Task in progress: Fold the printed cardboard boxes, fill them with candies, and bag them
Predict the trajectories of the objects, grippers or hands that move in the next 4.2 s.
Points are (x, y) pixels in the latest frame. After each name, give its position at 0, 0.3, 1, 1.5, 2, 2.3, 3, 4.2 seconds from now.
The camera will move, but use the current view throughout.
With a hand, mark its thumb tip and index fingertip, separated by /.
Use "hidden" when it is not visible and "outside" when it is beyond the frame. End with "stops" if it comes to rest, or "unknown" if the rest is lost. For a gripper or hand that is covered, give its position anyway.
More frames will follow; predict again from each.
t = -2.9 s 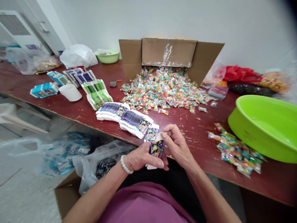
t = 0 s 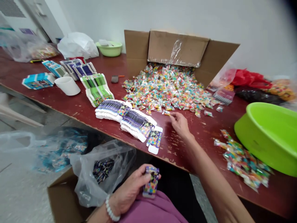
purple printed candy box: (151, 181) (128, 190) (144, 167) (141, 177) (139, 176) (140, 175) hidden hidden
purple printed candy box: (155, 139) (155, 139) (155, 139) (155, 139) (155, 139) (155, 139) (155, 139) (143, 183)
small wrapped candy packet: (167, 113) (167, 114) (146, 156) hidden hidden hidden hidden hidden
left hand: (152, 175)/(155, 172) (127, 197)/(132, 184) (149, 172)/(150, 160) (145, 160)/(150, 152) (139, 152)/(150, 151) (138, 151)/(151, 154) (114, 163)/(114, 157) (152, 190)/(157, 186)
right hand: (169, 116)/(168, 116) (166, 115)/(170, 117) (150, 157)/(149, 147) (147, 165)/(146, 157) (144, 163)/(144, 165) (143, 161)/(145, 164) (153, 139)/(158, 127) (149, 168)/(151, 167)

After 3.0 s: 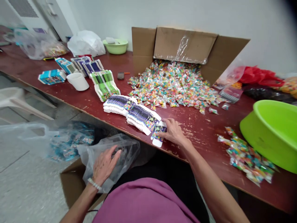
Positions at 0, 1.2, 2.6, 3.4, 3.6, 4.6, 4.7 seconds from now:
purple printed candy box: (159, 133) (149, 166) (152, 156) (148, 162) stops
left hand: (120, 152)/(120, 147) (157, 172)/(161, 171) (152, 152)/(148, 142) (146, 143)/(156, 153) (148, 142)/(156, 153) (149, 145)/(155, 144) (151, 148)/(154, 144)
right hand: (157, 132)/(162, 122) (154, 155)/(156, 154) (157, 147)/(158, 145) (155, 149)/(151, 149) (154, 147)/(151, 147) (151, 153)/(149, 154) (153, 146)/(151, 147)

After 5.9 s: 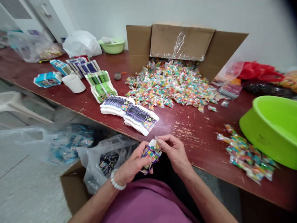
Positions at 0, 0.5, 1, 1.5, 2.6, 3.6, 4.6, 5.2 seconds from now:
purple printed candy box: (150, 156) (145, 164) (141, 165) (142, 165) (139, 163) (139, 165) hidden hidden
purple printed candy box: (149, 123) (149, 123) (149, 123) (149, 123) (149, 123) (149, 123) (151, 123) (145, 151)
left hand: (155, 159)/(155, 151) (145, 145)/(151, 146) (141, 143)/(150, 144) (142, 148)/(150, 150) (139, 144)/(148, 143) (141, 147)/(148, 142) (112, 154)/(111, 146) (146, 152)/(153, 150)
right hand: (156, 141)/(156, 142) (151, 153)/(148, 145) (147, 153)/(145, 155) (149, 146)/(147, 151) (143, 152)/(146, 151) (140, 160)/(140, 155) (148, 126)/(157, 117) (152, 135)/(151, 133)

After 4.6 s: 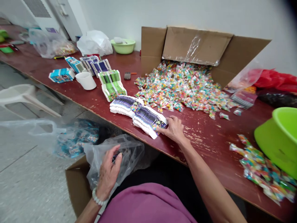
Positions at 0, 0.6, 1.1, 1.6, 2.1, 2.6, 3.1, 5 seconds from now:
purple printed candy box: (159, 126) (158, 157) (161, 157) (160, 155) (158, 166) (157, 170) (157, 166) hidden
left hand: (120, 154)/(119, 146) (159, 157)/(164, 155) (170, 176)/(167, 164) (161, 156)/(155, 142) (157, 154)/(157, 150) (153, 148)/(162, 160) (153, 147)/(162, 167) unknown
right hand: (156, 128)/(165, 119) (165, 139)/(163, 137) (152, 161)/(154, 146) (164, 147)/(163, 134) (163, 150)/(164, 153) (161, 154)/(160, 154) (160, 149)/(159, 152) (222, 94)/(220, 99)

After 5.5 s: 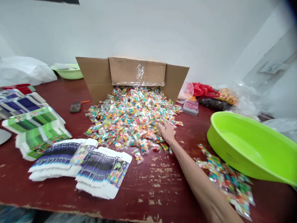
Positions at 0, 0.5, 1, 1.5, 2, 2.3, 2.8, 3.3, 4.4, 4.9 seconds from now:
small wrapped candy packet: hidden (161, 140) (166, 153) outside hidden hidden hidden hidden hidden hidden
right hand: (159, 124)/(159, 125) (160, 137)/(160, 138) (166, 152)/(164, 151) outside outside outside outside outside (118, 184)/(124, 164) (129, 172)/(132, 172)

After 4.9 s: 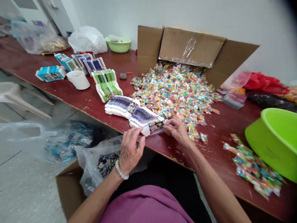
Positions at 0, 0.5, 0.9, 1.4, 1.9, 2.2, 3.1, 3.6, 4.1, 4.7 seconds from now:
purple printed candy box: (155, 126) (164, 151) (165, 158) (163, 165) (165, 166) (166, 170) (172, 184) (175, 190) (175, 187) (171, 198)
left hand: (144, 137)/(145, 128) (173, 163)/(171, 164) (175, 168)/(173, 164) (178, 187)/(171, 172) (180, 190)/(172, 171) (180, 192)/(172, 174) (188, 213)/(177, 194) (190, 212)/(181, 196) (195, 214)/(182, 199) (188, 217)/(178, 196)
right hand: (164, 125)/(166, 126) (171, 143)/(171, 147) (168, 152)/(171, 149) (165, 159)/(169, 148) (169, 158)/(171, 149) (170, 160)/(171, 158) (173, 170)/(178, 167) (182, 174)/(186, 182) (179, 174)/(182, 175) (179, 186)/(183, 193)

